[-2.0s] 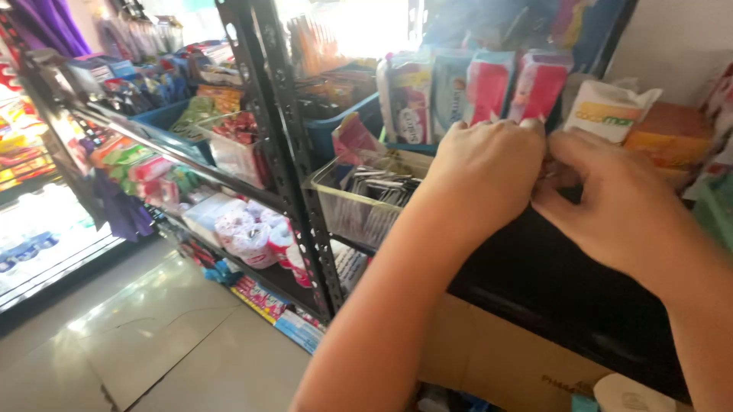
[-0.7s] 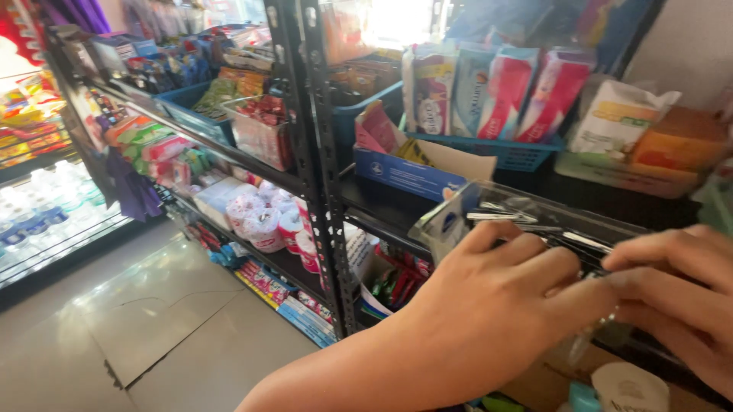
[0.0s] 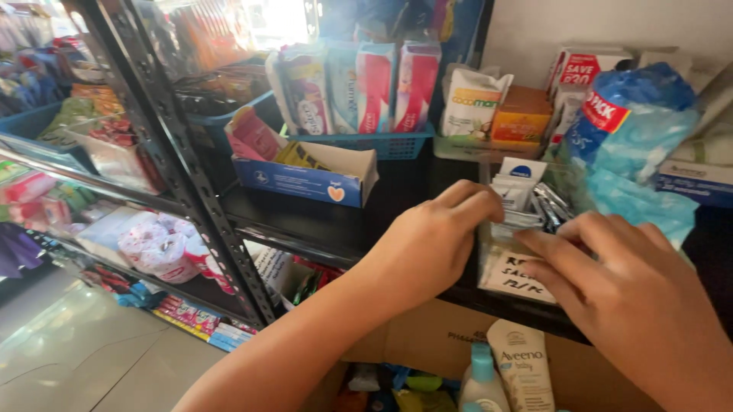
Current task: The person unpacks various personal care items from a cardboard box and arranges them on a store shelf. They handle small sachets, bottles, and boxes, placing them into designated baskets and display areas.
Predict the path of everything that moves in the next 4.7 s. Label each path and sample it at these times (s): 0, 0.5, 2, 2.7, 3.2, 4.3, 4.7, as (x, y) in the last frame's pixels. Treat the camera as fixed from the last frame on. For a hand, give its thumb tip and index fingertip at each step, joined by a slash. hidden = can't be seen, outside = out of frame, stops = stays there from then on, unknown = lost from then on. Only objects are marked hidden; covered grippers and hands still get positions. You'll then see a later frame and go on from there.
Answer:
clear plastic tub of Rexona sachets: (521, 235) (546, 228) outside outside outside stops
green basket with blue packs: (624, 183) (624, 183) (624, 183) (624, 183) (624, 183) (646, 215) (673, 250)
left hand: (468, 231)/(493, 216) (503, 211)/(508, 212) outside outside outside (630, 313)/(663, 271) (689, 380)/(715, 348)
right hand: (532, 276)/(531, 242) (579, 267)/(596, 250) outside outside outside (668, 319)/(679, 270) (714, 389)/outside

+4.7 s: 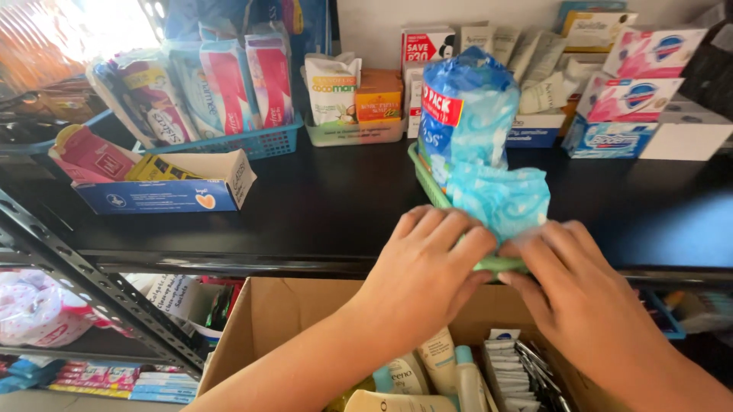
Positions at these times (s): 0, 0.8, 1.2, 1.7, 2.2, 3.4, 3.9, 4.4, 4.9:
green basket with blue packs: (479, 183) (607, 365) (586, 401) (545, 399) (550, 395) hidden hidden hidden hidden
plastic tub of white pouches and orange soaps: (355, 109) (355, 109) (355, 109) (355, 109) (355, 109) (345, 85) (341, 88) (343, 96) (404, 112)
left hand: (482, 279)/(487, 248) outside outside outside (485, 312)/(495, 305) (330, 121)/(331, 105) (324, 123)/(329, 113) (325, 136)/(330, 137) (396, 177)/(393, 168)
right hand: (508, 282)/(513, 253) outside outside outside (516, 331)/(528, 295) (378, 116)/(378, 107) (386, 122)/(380, 107) (395, 135)/(388, 122) (475, 175)/(463, 167)

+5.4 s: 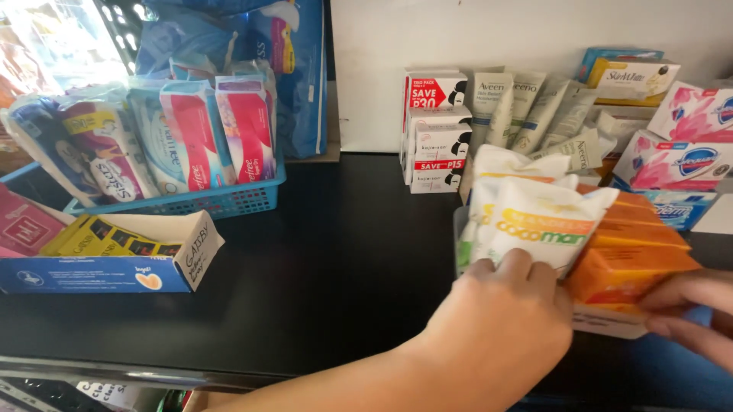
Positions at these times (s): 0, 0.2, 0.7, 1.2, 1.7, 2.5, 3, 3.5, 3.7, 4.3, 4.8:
plastic tub of white pouches and orange soaps: (573, 254) (583, 259) (438, 243) stops
blue basket of sanitary pads: (160, 154) (160, 154) (160, 154) (160, 154) (179, 160) (179, 167) (170, 165) (160, 166) stops
blue and white cardboard Gatsby tray: (105, 263) (105, 263) (105, 263) (105, 263) (105, 263) (105, 263) (105, 263) (105, 263) (91, 279) (95, 274) (109, 273)
left hand: (531, 336)/(529, 310) (528, 341)/(530, 313) (420, 328)/(422, 305) (278, 270)/(279, 255) (227, 225)/(204, 200) (212, 221)/(163, 219) (215, 220)/(163, 216) (162, 283)/(121, 251) (136, 303)/(89, 264) (132, 301)/(100, 269) (254, 341)/(256, 299)
right hand: (656, 329)/(645, 308) (664, 333)/(659, 305) (461, 307)/(447, 261) (329, 264)/(326, 231) (278, 211)/(264, 179) (238, 230)/(242, 215) (234, 234)/(238, 213) (176, 277)/(158, 245) (169, 305)/(132, 260) (179, 312)/(137, 254) (364, 317)/(336, 257)

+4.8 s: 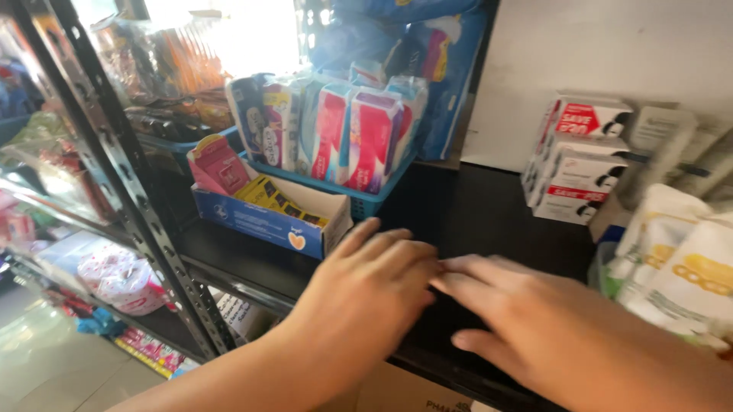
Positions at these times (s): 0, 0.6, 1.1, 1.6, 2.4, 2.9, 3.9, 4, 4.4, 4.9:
plastic tub of white pouches and orange soaps: (681, 269) (681, 269) (681, 269) outside (699, 289) stops
left hand: (421, 302)/(430, 269) (668, 318)/(670, 276) (645, 387)/(677, 316) (665, 382)/(672, 307) outside outside (402, 286)/(403, 281) (389, 263)/(383, 257) (356, 222)/(353, 191) (420, 248)/(429, 216)
right hand: (510, 315)/(490, 254) outside/(732, 288) outside outside outside outside (463, 317)/(466, 295) (438, 293)/(438, 264) (388, 241)/(388, 190) (456, 272)/(450, 221)

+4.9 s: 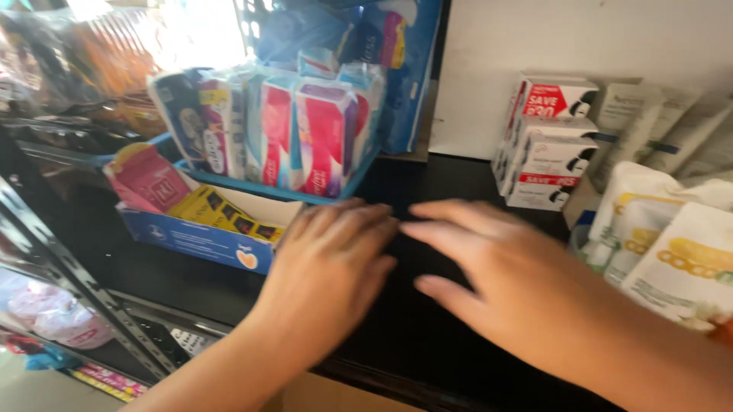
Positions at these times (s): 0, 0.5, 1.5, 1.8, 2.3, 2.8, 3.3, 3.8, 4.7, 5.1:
blue and white cardboard Gatsby tray: (208, 235) (208, 235) (225, 241) (291, 280) (404, 318) (456, 315) (524, 326) stops
bunch of yellow Gatsby sachets: (223, 214) (223, 214) (223, 214) (223, 214) (223, 214) (223, 214) (223, 214) (223, 214) (516, 319) (519, 312)
left hand: (384, 264)/(390, 225) (570, 303)/(575, 284) (271, 287)/(270, 265) (369, 361)/(364, 324) outside/(534, 385) outside/(616, 397) outside/(548, 389) (508, 295)/(500, 233) (504, 315)/(496, 261) (503, 315)/(494, 265)
right hand: (427, 289)/(414, 228) (619, 340)/(604, 273) (377, 315)/(359, 270) (407, 355)/(374, 291) (568, 384)/(538, 327) (619, 407)/(593, 344) outside/(573, 375) (526, 321)/(525, 229) (535, 367)/(505, 257) (523, 363)/(499, 271)

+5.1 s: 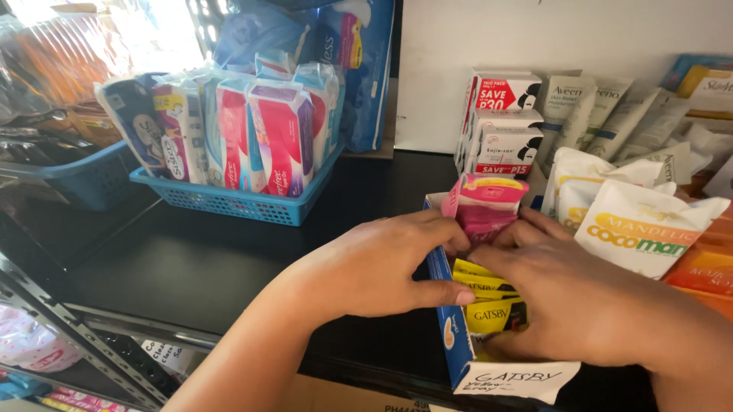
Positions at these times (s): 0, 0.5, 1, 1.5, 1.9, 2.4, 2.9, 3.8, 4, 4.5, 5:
blue and white cardboard Gatsby tray: (493, 311) (490, 314) (491, 310) (475, 320) stops
bunch of yellow Gatsby sachets: (490, 298) (490, 300) (488, 276) (388, 239) (359, 269) (365, 299) (375, 329) stops
pink pH Care sachet box: (486, 209) (468, 206) (466, 201) (425, 213) (425, 213) (425, 213) (425, 213) (488, 230) (498, 219) (510, 197) (463, 255)
left hand: (467, 300)/(458, 252) (462, 299)/(455, 206) (463, 314)/(467, 220) (390, 269)/(375, 191) (337, 282)/(332, 239) (366, 294)/(367, 218) (438, 257)/(447, 214) (447, 261)/(452, 228) (456, 263)/(452, 206) (468, 247)/(440, 159) (462, 268)/(453, 147)
right hand: (493, 346)/(467, 259) (488, 340)/(472, 269) (488, 318)/(478, 255) (392, 275)/(398, 208) (368, 293)/(367, 241) (425, 285)/(421, 212) (477, 288)/(479, 238) (474, 291)/(470, 257) (483, 281)/(481, 244) (503, 268)/(493, 227) (481, 272)/(473, 236)

